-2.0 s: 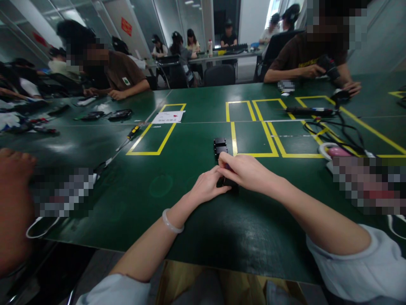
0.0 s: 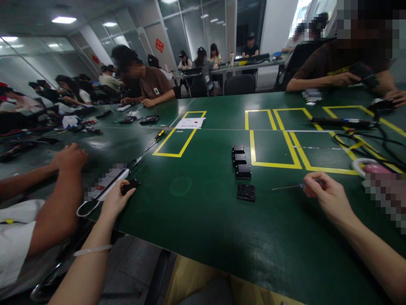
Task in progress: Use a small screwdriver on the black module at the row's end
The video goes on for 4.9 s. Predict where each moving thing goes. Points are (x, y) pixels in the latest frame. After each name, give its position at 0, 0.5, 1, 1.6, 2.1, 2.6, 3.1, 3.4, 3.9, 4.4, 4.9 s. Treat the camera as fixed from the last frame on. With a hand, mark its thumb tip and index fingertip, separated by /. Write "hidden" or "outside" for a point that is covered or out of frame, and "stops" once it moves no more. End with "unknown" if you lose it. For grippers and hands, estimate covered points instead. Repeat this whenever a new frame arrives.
small screwdriver: (298, 186) (297, 188) (297, 188) (300, 188) (298, 189) (299, 189) (286, 192) (286, 192) (313, 179) (288, 194) (289, 192)
flat black module: (246, 192) (246, 192) (246, 192) (248, 194) (197, 181) (144, 169) (141, 171) stops
black module with corner screws: (244, 171) (244, 171) (244, 171) (244, 171) (244, 171) (244, 171) (244, 171) (244, 171) (244, 171) (243, 173) (246, 187)
left hand: (135, 188)/(129, 184) (130, 187)/(129, 185) (127, 189)/(125, 187) (246, 201)/(255, 185) (195, 185)/(203, 176) (139, 170)/(148, 166) (225, 200)/(227, 196) (236, 200)/(236, 198) (241, 178)/(242, 167) (243, 176)/(242, 166) (245, 192)/(245, 180)
right hand: (305, 179)/(306, 182) (303, 181)/(305, 183) (303, 181)/(305, 184) (305, 180)/(307, 183) (304, 181)/(306, 185) (304, 182)/(305, 186) (292, 182)/(293, 187) (292, 181)/(293, 187) (321, 173)/(323, 180) (294, 181)/(296, 187) (295, 182)/(295, 187)

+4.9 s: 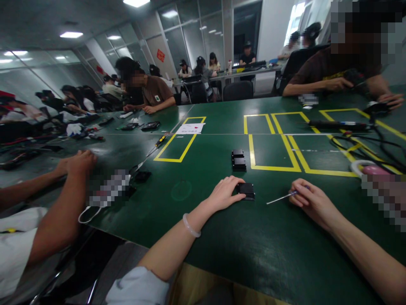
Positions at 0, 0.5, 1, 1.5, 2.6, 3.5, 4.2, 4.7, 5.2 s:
small screwdriver: (289, 196) (282, 190) (230, 224) (281, 177) (267, 178) (266, 181) (264, 184) stops
right hand: (294, 185)/(294, 190) (289, 181)/(289, 186) (242, 223)/(237, 222) (288, 165)/(288, 173) (259, 176)/(264, 181) (257, 180)/(260, 185) (256, 183)/(263, 189) (256, 186)/(265, 190) (257, 187)/(261, 189)

